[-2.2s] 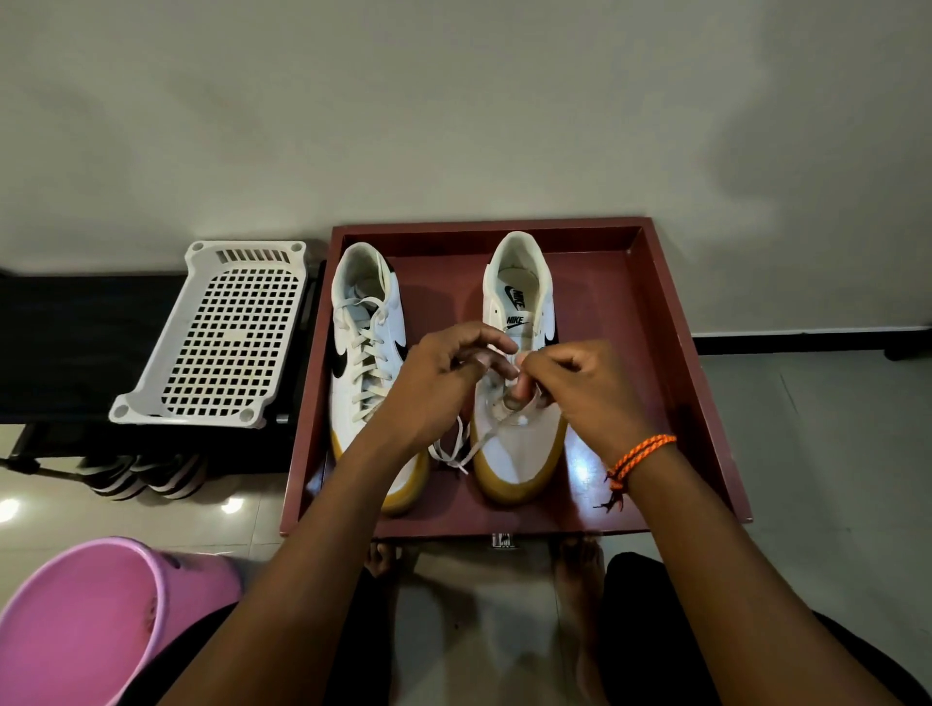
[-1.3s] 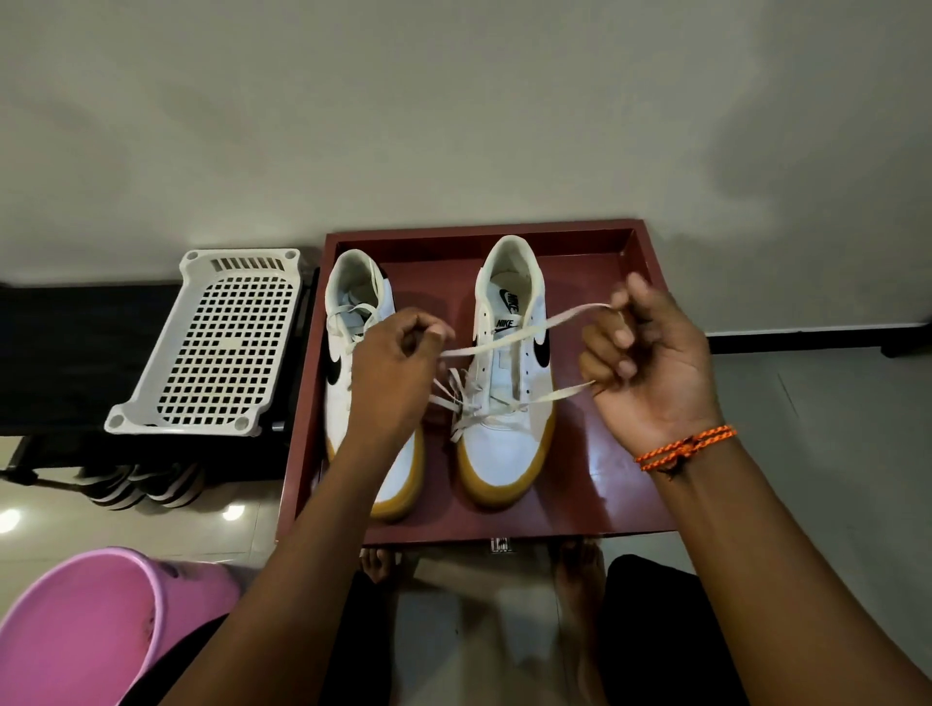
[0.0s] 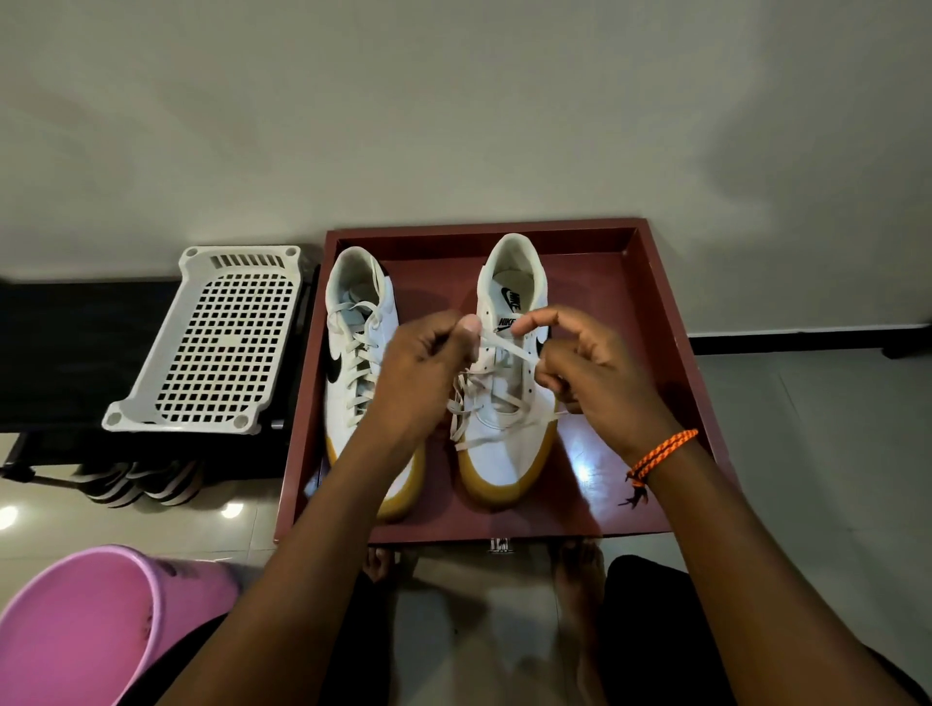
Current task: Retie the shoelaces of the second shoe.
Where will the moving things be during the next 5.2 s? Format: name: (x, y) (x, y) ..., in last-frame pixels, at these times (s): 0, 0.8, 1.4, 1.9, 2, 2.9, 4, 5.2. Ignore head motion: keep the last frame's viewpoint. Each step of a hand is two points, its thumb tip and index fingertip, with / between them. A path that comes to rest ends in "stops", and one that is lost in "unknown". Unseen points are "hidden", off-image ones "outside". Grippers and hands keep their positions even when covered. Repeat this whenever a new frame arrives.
white shoelace: (502, 349) (515, 381) (521, 388) (526, 385) (528, 385) (536, 404) (532, 393) (522, 387)
left hand: (474, 318)/(469, 364) (503, 341)/(528, 325) (507, 338)/(530, 325) (533, 355)/(530, 349) (534, 358)/(529, 350) (531, 380)/(534, 382) (556, 399)/(538, 383) (555, 401)/(532, 383)
right hand: (553, 356)/(518, 333) (528, 375)/(517, 376) (532, 364)/(521, 356) (547, 363)/(544, 357) (549, 362)/(544, 359) (551, 417)/(554, 383) (563, 396)/(558, 401) (546, 383)/(549, 403)

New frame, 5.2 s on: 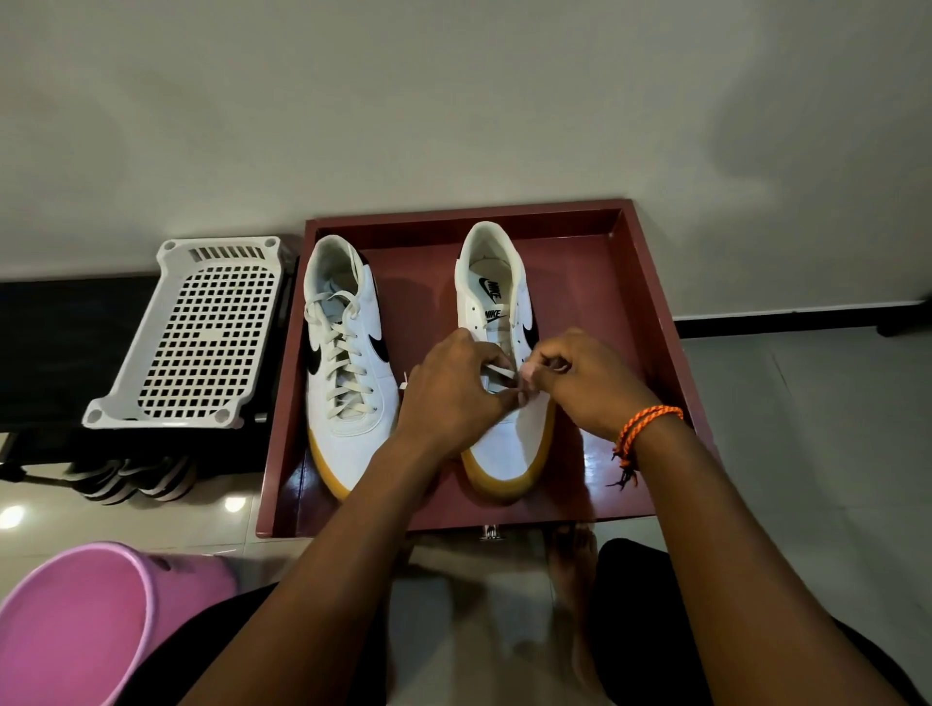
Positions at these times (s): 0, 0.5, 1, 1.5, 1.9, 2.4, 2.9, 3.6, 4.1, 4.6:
white shoelace: (504, 374) (536, 345) (506, 376) (525, 369) (553, 335) (512, 387) (479, 366) (513, 317) (508, 353) (502, 361)
left hand: (537, 388)/(514, 370) (531, 390)/(516, 367) (534, 387)/(518, 366) (527, 391)/(514, 371) (530, 398)/(499, 340) (502, 372)/(465, 390) (484, 330)/(496, 352) (349, 276)/(397, 315) (493, 321)/(507, 296) (487, 323)/(515, 307)
right hand: (528, 369)/(530, 389) (595, 268)/(598, 287) (519, 365)/(533, 390) (529, 313)/(541, 340) (570, 284)/(598, 314) (562, 361)/(540, 367) (488, 340)/(480, 342) (663, 262)/(645, 265) (527, 310)/(519, 309) (509, 334)/(498, 329)

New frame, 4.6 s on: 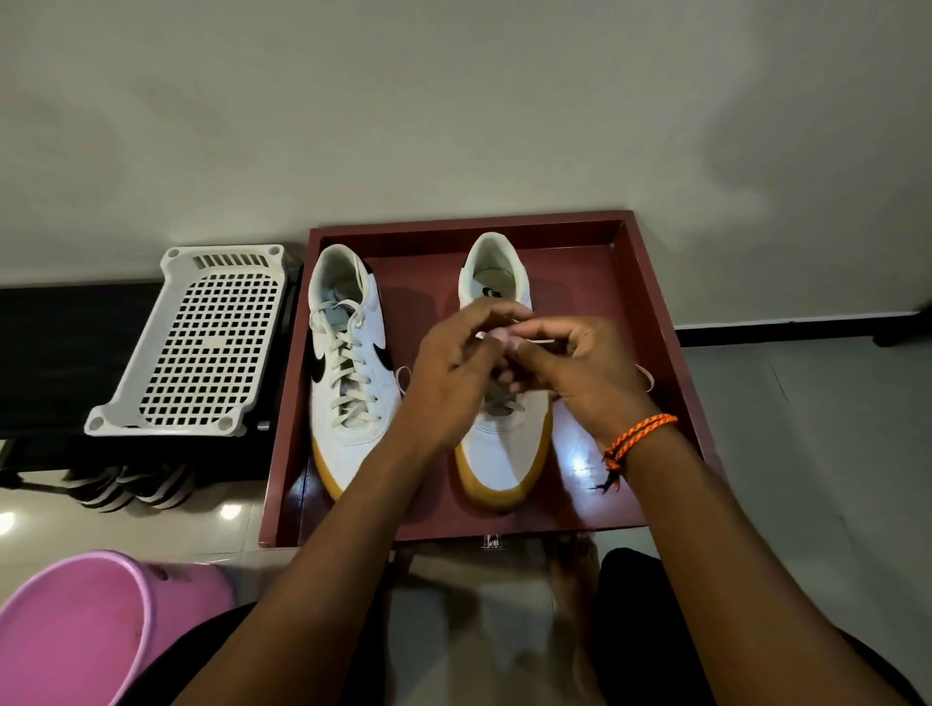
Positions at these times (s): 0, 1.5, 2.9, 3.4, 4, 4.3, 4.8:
white shoelace: (507, 371) (517, 385) (507, 373) (534, 359) (523, 377) (541, 342) (547, 369)
left hand: (492, 333)/(519, 317) (509, 368)/(516, 372) (528, 381)/(518, 370) (528, 383)/(514, 379) (524, 381)/(519, 369) (518, 382)/(507, 358) (538, 380)/(532, 375)
right hand: (513, 344)/(502, 339) (527, 378)/(527, 361) (531, 366)/(530, 385) (575, 286)/(582, 308) (530, 344)/(533, 372) (575, 288)/(571, 302) (567, 342)/(555, 338)

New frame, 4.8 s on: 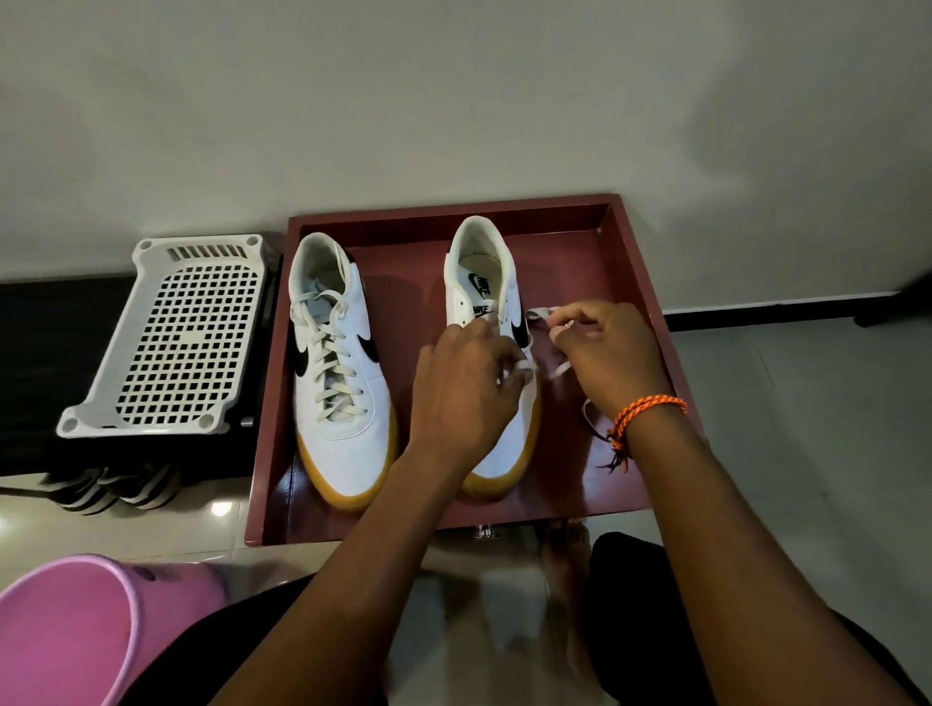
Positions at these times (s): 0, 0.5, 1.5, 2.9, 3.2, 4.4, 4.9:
white shoelace: (536, 357) (468, 372) (458, 355) (469, 380) (478, 379) (483, 367) (437, 354)
left hand: (527, 368)/(520, 363) (437, 314)/(447, 312) (456, 324)/(470, 333) (443, 350)/(454, 358) (448, 354)/(456, 360) (457, 330)/(452, 364) (344, 254)/(361, 270)
right hand: (556, 329)/(544, 325) (477, 372)/(469, 378) (481, 344)/(450, 308) (493, 359)/(484, 366) (474, 362)/(466, 357) (489, 360)/(483, 364) (494, 357)/(484, 359)

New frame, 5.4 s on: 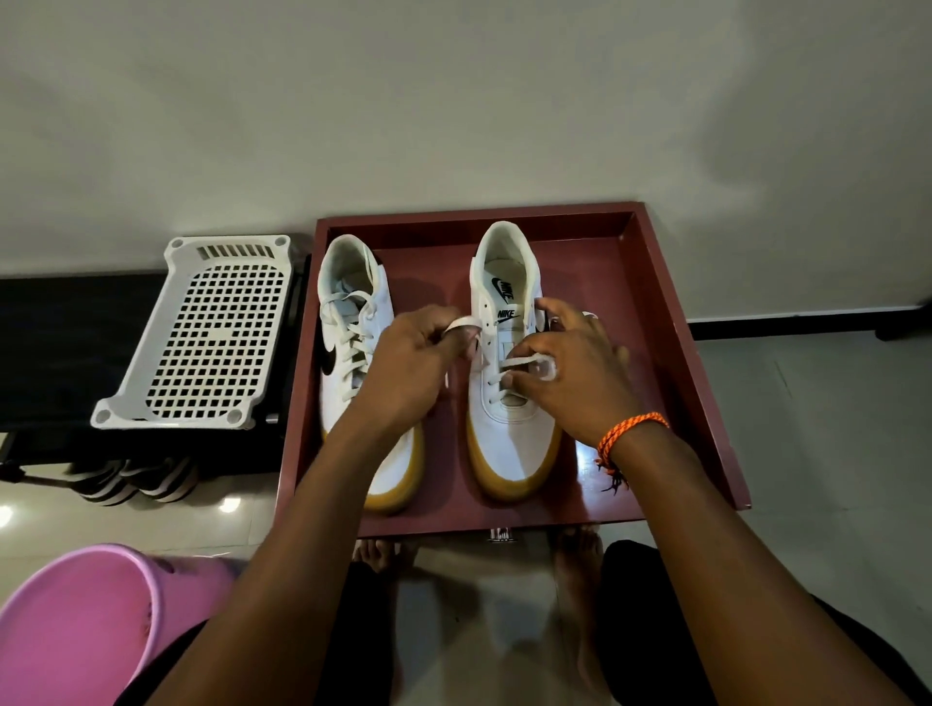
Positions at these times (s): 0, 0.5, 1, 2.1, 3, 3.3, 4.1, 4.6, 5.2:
white shoelace: (502, 361) (479, 324) (532, 309) (519, 332) (527, 363) (519, 359) (525, 362) (529, 359) (544, 330)
left hand: (465, 328)/(469, 357) (453, 285)/(476, 304) (479, 298)/(494, 302) (492, 333)/(512, 300) (535, 353)/(514, 350) (517, 317)/(516, 328) (511, 329)/(500, 333) (519, 339)/(524, 340) (534, 333)/(534, 339)
right hand: (500, 375)/(508, 364) (479, 376)/(489, 339) (622, 267)/(610, 265) (537, 314)/(533, 316) (540, 352)/(542, 349) (532, 337)/(532, 326) (557, 333)/(546, 329) (545, 347)/(539, 336) (568, 286)/(553, 276)

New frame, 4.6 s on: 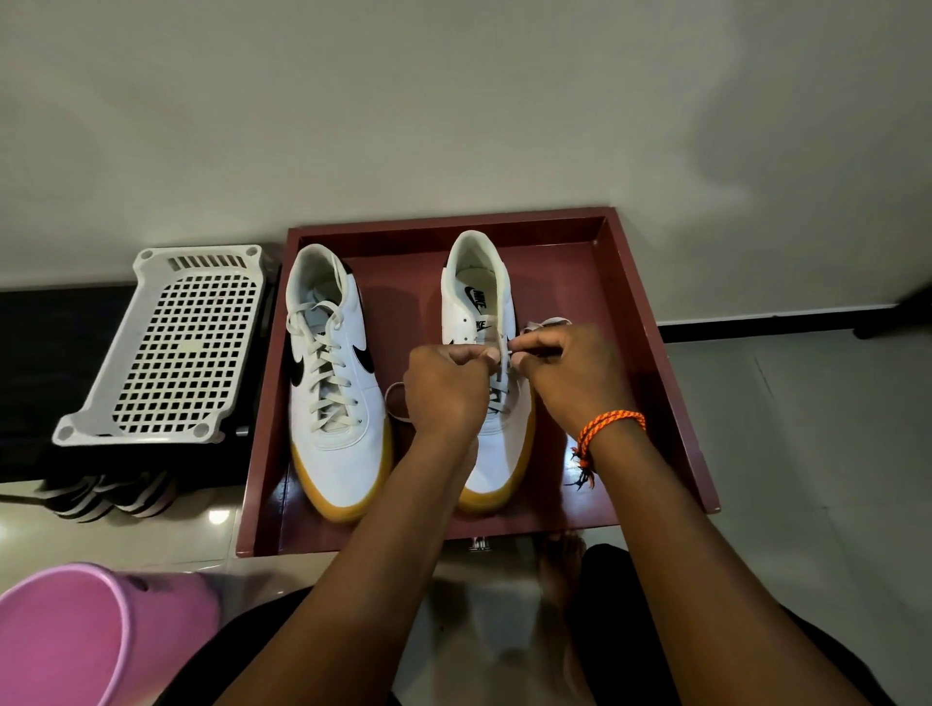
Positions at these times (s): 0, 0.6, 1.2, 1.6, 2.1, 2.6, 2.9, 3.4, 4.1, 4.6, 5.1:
white shoelace: (499, 367) (508, 338) (488, 355) (511, 341) (533, 356) (539, 355) (469, 352) (459, 358) (469, 381) (493, 396) (505, 388)
left hand: (490, 347)/(494, 347) (502, 341)/(503, 346) (491, 357)/(498, 345) (496, 355)/(488, 338) (514, 377)/(507, 370) (507, 350)/(517, 334) (439, 302)/(435, 276) (426, 314)/(419, 286) (420, 312)/(406, 292) (480, 350)/(440, 331) (502, 376)/(468, 350)
right hand: (516, 354)/(509, 343) (526, 294)/(511, 284) (508, 331)/(504, 357) (585, 249)/(579, 279) (534, 341)/(536, 337) (562, 324)/(545, 330) (500, 340)/(477, 350) (462, 358)/(446, 359) (515, 443)/(513, 463) (480, 312)/(473, 345) (504, 304)/(498, 311)

